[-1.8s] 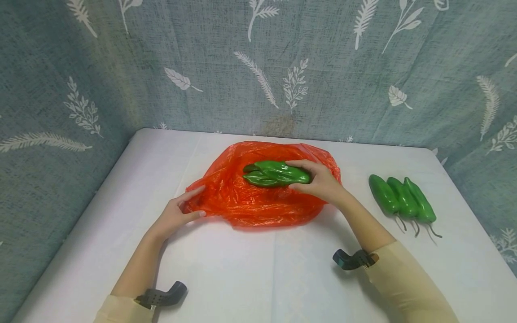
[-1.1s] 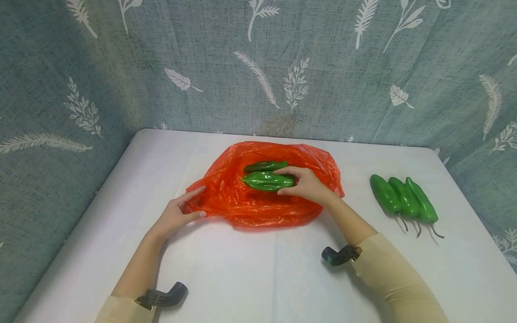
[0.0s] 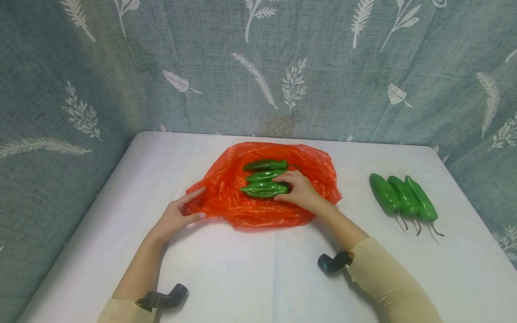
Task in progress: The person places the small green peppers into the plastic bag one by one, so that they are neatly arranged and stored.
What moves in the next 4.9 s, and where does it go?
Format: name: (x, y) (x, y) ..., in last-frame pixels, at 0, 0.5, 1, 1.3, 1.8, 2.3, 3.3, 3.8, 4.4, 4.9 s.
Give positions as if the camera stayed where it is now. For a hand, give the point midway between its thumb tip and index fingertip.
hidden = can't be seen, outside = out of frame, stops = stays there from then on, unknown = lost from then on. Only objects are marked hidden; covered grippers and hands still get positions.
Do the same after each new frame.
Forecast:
right hand: (266, 189) (269, 185) (276, 177) (281, 173) (296, 170) (316, 170) (353, 175) (370, 176) (386, 181) (386, 184)

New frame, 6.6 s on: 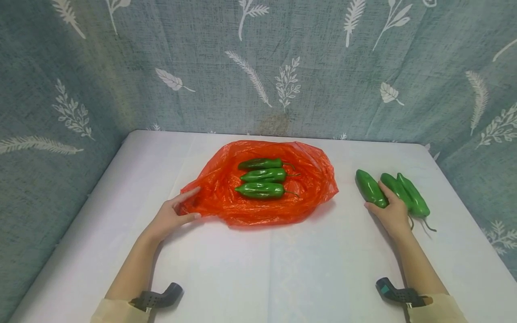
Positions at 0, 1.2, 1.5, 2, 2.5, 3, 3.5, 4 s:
green pepper: (372, 189) (371, 181) (371, 179) (368, 172) (361, 166) (348, 164) (329, 163) (313, 162)
right hand: (366, 190) (367, 184) (366, 181) (363, 173) (356, 167) (343, 166) (325, 166) (310, 165)

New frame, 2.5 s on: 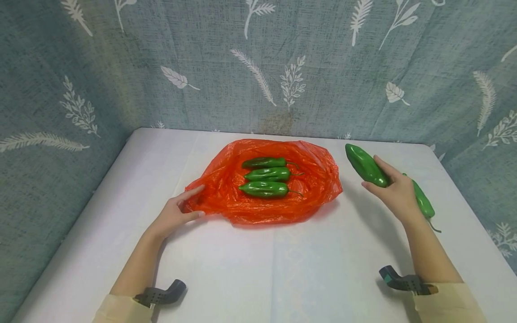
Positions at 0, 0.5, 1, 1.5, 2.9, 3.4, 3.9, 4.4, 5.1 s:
green pepper: (367, 166) (354, 164) (334, 162) (319, 162) (274, 161) (268, 164) stops
right hand: (361, 167) (348, 166) (330, 166) (314, 164) (274, 162) (270, 163) (267, 162) (271, 158) (285, 150)

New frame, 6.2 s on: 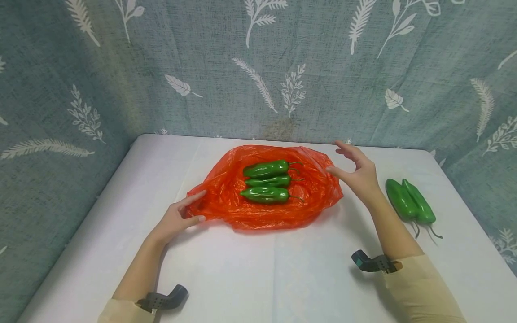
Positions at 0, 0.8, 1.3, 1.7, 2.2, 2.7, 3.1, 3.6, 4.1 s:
right hand: (324, 155) (352, 160) (367, 163) (376, 169) (391, 177) (398, 185) (399, 189) (396, 192) (394, 196)

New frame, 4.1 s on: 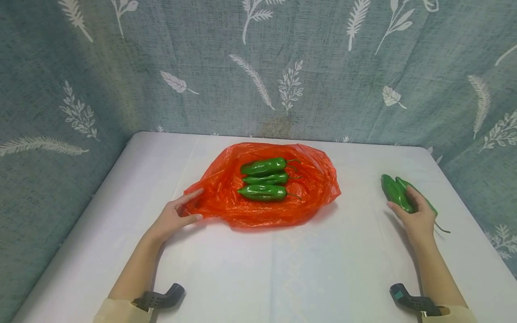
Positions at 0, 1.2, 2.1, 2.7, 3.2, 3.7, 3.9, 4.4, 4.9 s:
green pepper: (397, 194) (392, 192) (390, 186) (377, 185) (374, 181) (363, 178) (357, 176) (338, 171) (318, 168)
right hand: (392, 194) (389, 197) (387, 190) (376, 189) (372, 186) (360, 182) (355, 180) (336, 176) (316, 171)

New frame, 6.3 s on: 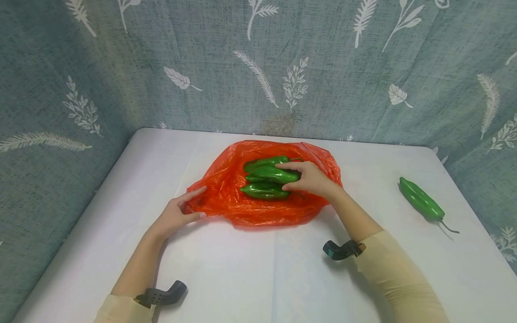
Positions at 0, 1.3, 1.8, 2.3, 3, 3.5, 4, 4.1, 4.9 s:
right hand: (273, 177) (268, 179) (272, 173) (283, 167) (303, 165) (322, 166) (338, 168) (341, 169) (373, 177)

